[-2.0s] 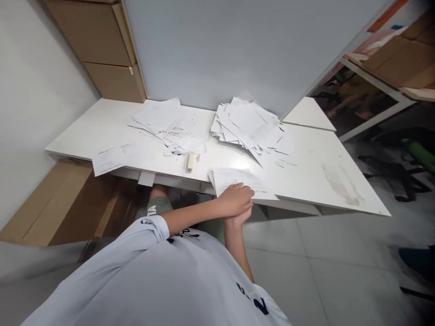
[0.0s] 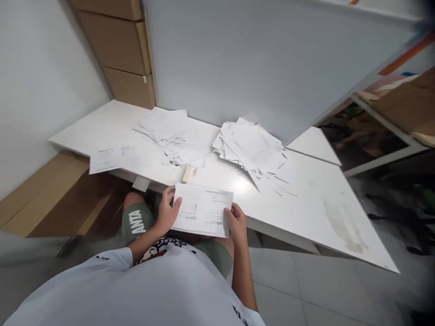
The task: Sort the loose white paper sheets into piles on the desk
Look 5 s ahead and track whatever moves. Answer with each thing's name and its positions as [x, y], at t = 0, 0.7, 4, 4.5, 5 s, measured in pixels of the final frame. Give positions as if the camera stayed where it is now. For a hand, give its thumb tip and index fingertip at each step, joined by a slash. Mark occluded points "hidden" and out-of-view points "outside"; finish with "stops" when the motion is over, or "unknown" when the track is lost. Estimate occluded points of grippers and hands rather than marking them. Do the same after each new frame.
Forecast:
white printed paper sheets: [202, 209] [187, 200] [190, 184] [241, 177] [240, 164]
left hand: [180, 198]/[174, 188] [176, 176]/[180, 167] unknown
right hand: [225, 208]/[224, 203] [211, 197]/[213, 192] [216, 192]/[216, 188] [267, 189]/[272, 186] unknown

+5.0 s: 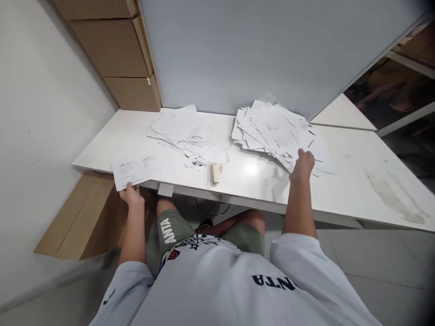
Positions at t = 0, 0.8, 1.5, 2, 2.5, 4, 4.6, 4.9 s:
white printed paper sheets: [291, 150] [285, 126] stops
white printed paper sheets: [136, 170] [155, 180] [169, 187] [173, 191] [181, 191] [282, 201] [268, 195] [263, 197]
left hand: [130, 182]/[125, 179] [142, 188]/[143, 196] [158, 202]/[159, 215] [154, 211]/[145, 224] [150, 205]/[146, 217] [255, 196]/[249, 193] [252, 206]/[246, 196] [244, 209]/[243, 200]

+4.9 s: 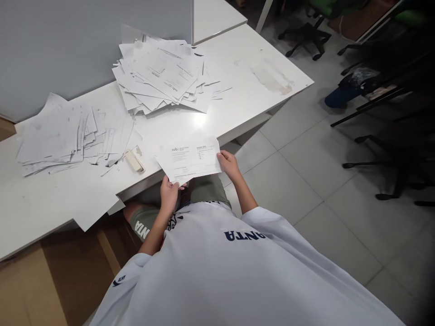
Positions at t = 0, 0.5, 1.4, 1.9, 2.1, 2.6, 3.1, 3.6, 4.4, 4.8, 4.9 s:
white printed paper sheets: [190, 158] [186, 163] [171, 138] [165, 171] [166, 202] [170, 179] [165, 170] [158, 173] stops
left hand: [180, 182]/[176, 173] [167, 178]/[169, 171] [142, 148]/[140, 146] [130, 192]/[130, 185] [137, 207]/[137, 202] [60, 246]/[60, 221] [58, 258]/[58, 230] [102, 194]/[92, 185] [98, 181]/[76, 175] [97, 189]/[83, 184] [98, 189]/[84, 185]
right hand: [218, 153]/[216, 157] [209, 154]/[208, 158] [193, 130]/[193, 126] [186, 161]/[186, 157] [179, 184]/[178, 179] [181, 171]/[184, 163] [180, 157]/[183, 148] [191, 134]/[201, 121] [182, 139]/[182, 124] [183, 143]/[184, 128] [184, 143]/[185, 128]

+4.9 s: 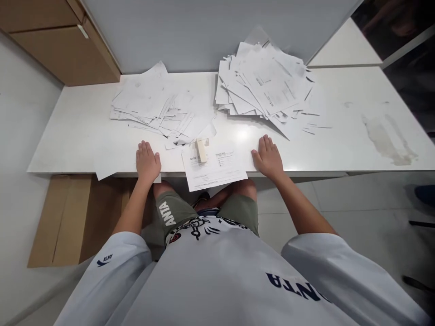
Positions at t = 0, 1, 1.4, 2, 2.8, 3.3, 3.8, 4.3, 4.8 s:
white printed paper sheets: [215, 165] [215, 165] [215, 165] [247, 159] [265, 82] stops
mostly blank white paper sheets: hidden hidden hidden hidden [145, 101] [142, 104] [159, 159] [210, 173] [253, 143]
left hand: [158, 153]/[148, 143] [161, 153]/[151, 144] [179, 183]/[176, 182] [172, 180]/[177, 186] [161, 155]/[154, 143] [162, 155]/[156, 145] [128, 160]/[147, 154] [186, 176]/[184, 162] [234, 155]/[230, 138]
right hand: [253, 152]/[260, 139] [184, 147]/[190, 132] [195, 134]/[196, 118] [273, 170]/[265, 143] [164, 102]/[166, 85] [154, 125]/[152, 124] [195, 170]/[180, 165] [241, 184]/[239, 168] [267, 149]/[283, 129]

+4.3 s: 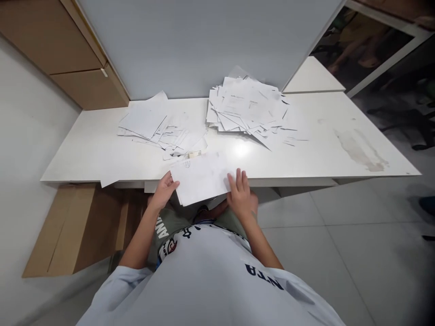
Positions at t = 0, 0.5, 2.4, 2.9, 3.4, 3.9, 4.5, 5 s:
mostly blank white paper sheets: [202, 178] [236, 153] [204, 187] [243, 191] [258, 116] [250, 107] stops
faintly printed white paper sheets: hidden hidden [142, 122] [142, 122] [146, 127] [142, 165] [136, 176] [130, 177]
left hand: [180, 181]/[180, 170] [221, 162]/[218, 148] [198, 164]/[202, 156] [156, 142]/[149, 133] [153, 145]/[156, 145] [168, 183]/[164, 174] [144, 197]/[140, 192] [147, 191]/[149, 189]
right hand: [232, 189]/[228, 174] [253, 158]/[266, 141] [225, 184]/[226, 175] [268, 185]/[268, 179] [280, 118]/[281, 110] [172, 137]/[171, 127] [156, 147]/[157, 147] [154, 150]/[158, 152]

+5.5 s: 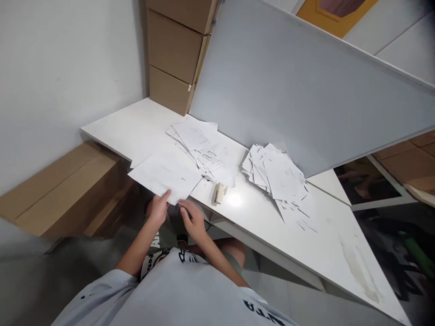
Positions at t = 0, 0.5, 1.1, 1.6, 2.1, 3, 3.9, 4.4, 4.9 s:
faintly printed white paper sheets: [167, 175] [188, 197] [280, 225] [272, 219] [276, 215] [225, 228] [224, 202] stops
left hand: [172, 190]/[169, 186] [188, 213]/[185, 205] [248, 211]/[245, 195] [252, 206]/[248, 199] [253, 205]/[251, 198] [203, 215]/[200, 216] [209, 191]/[204, 185] [207, 194]/[200, 184] [208, 195]/[200, 184]
right hand: [182, 209]/[177, 204] [204, 212]/[202, 205] [303, 240]/[294, 234] [298, 231]/[301, 226] [294, 231]/[295, 228] [244, 233]/[241, 225] [221, 191]/[225, 177] [214, 202]/[222, 189] [213, 210]/[221, 195]

